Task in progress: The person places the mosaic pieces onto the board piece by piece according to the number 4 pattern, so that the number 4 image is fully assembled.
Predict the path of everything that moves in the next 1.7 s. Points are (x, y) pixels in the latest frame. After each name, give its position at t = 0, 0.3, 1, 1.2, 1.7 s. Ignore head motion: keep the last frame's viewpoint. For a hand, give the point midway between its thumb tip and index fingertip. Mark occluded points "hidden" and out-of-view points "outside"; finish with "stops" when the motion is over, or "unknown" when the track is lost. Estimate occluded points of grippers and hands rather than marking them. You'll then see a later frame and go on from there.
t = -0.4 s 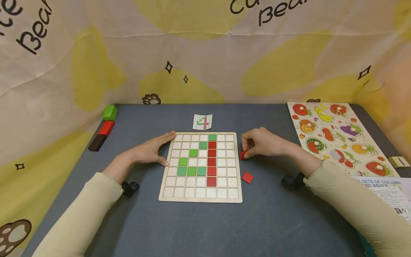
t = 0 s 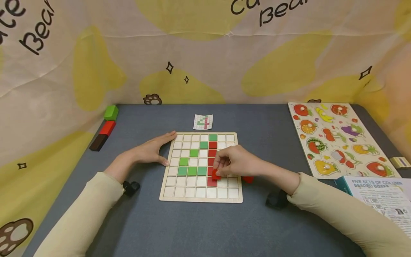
red square mosaic tile: (216, 175) (211, 190) stops
red square mosaic tile: (249, 178) (249, 178) (249, 178) (249, 178) (239, 163)
right hand: (215, 173) (210, 188) (237, 178) (247, 177) (238, 163)

